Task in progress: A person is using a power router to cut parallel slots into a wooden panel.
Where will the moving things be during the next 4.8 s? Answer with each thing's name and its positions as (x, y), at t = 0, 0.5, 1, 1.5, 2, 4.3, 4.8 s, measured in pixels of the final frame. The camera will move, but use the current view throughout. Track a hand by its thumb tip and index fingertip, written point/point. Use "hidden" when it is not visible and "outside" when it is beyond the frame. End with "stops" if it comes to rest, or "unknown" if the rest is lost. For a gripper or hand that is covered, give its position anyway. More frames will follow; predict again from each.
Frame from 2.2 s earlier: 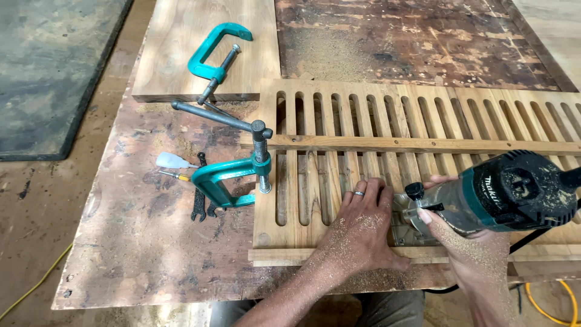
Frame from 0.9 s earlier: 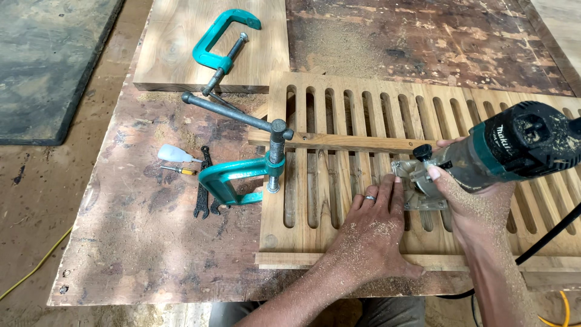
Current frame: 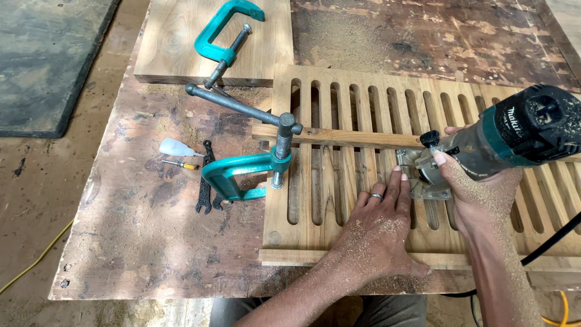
teal and black Makita trim router: (495, 141) (500, 139) (507, 143) (516, 182) (520, 184) (499, 201) (493, 166)
left hand: (427, 277)/(406, 177) (431, 277)/(408, 179) (435, 279)/(420, 183) (423, 299)/(425, 218) (470, 307)/(478, 261) unknown
right hand: (433, 150)/(458, 134) (437, 151)/(457, 135) (452, 154)/(474, 131) (461, 191)/(473, 172) (461, 194)/(476, 175) (439, 234)/(447, 193) (440, 202)/(450, 161)

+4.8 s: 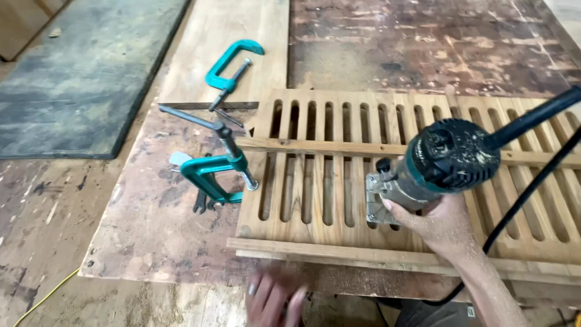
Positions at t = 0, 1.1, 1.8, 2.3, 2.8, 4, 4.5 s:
teal and black Makita trim router: (430, 171) (426, 147) (434, 152) (441, 187) (440, 191) (423, 131) (465, 140)
left hand: (314, 272)/(315, 267) (380, 203)/(374, 170) (382, 203)/(380, 169) (380, 231)/(380, 201) (382, 245)/(382, 197) (464, 302)/(440, 261) unknown
right hand: (386, 204)/(396, 167) (387, 187)/(403, 148) (402, 167)/(406, 144) (407, 202)/(407, 177) (406, 203)/(408, 181) (378, 134)/(394, 125) (422, 133)/(437, 124)

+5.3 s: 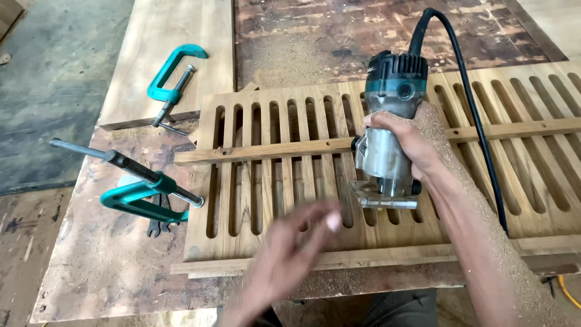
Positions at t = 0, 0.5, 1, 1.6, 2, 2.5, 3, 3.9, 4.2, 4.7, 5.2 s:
teal and black Makita trim router: (392, 125) (378, 125) (387, 134) (395, 160) (400, 171) (397, 166) (395, 148) (390, 132) (397, 133) (394, 150) (405, 186)
left hand: (336, 225)/(348, 213) (365, 194)/(350, 180) (363, 210)/(345, 182) (357, 229)/(343, 188) (353, 230)/(341, 187) (352, 225)/(338, 185) (349, 214)/(335, 172) (347, 201)/(336, 162) (357, 201)/(341, 164) (361, 243)/(337, 171) (362, 291)/(345, 198)
right hand: (349, 132)/(368, 120) (342, 125)/(350, 118) (349, 139)/(367, 123) (360, 170)/(372, 147) (362, 185)/(365, 164) (357, 181)/(360, 160) (356, 167)/(360, 146) (347, 150)/(352, 140) (349, 153)/(358, 132) (355, 170)/(361, 148) (365, 202)/(367, 178)

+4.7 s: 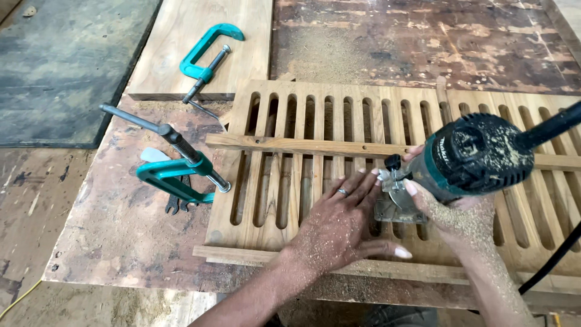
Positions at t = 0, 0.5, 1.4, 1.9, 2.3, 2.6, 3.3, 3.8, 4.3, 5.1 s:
teal and black Makita trim router: (451, 166) (456, 205) (457, 180) (456, 203) (459, 221) (462, 223) (457, 228) (464, 227) (450, 181) (446, 174)
left hand: (399, 254)/(379, 177) (390, 303)/(384, 206) (393, 299)/(382, 267) (391, 290)/(381, 189) (387, 285)/(384, 198) (386, 285)/(383, 202) (400, 291)/(374, 205) (392, 280)/(370, 198) (388, 288)/(368, 187) (395, 280)/(369, 194)
right hand: (405, 180)/(416, 159) (410, 214)/(415, 190) (409, 195)/(420, 169) (409, 219)/(419, 185) (412, 227)/(419, 201) (412, 232)/(420, 202) (412, 232)/(423, 198) (426, 219)/(439, 190) (394, 200)/(412, 167) (396, 190)/(413, 156)

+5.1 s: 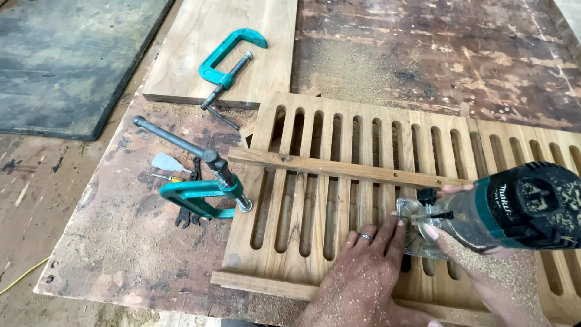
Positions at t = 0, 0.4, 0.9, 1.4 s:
teal and black Makita trim router: (492, 211) (484, 188) stops
left hand: (435, 324)/(402, 223) (404, 258)/(397, 203) (401, 258)/(401, 198) (409, 241)/(407, 205)
right hand: (431, 221)/(452, 187) (424, 206)/(439, 181) (429, 209)/(445, 178) (430, 214)/(442, 184)

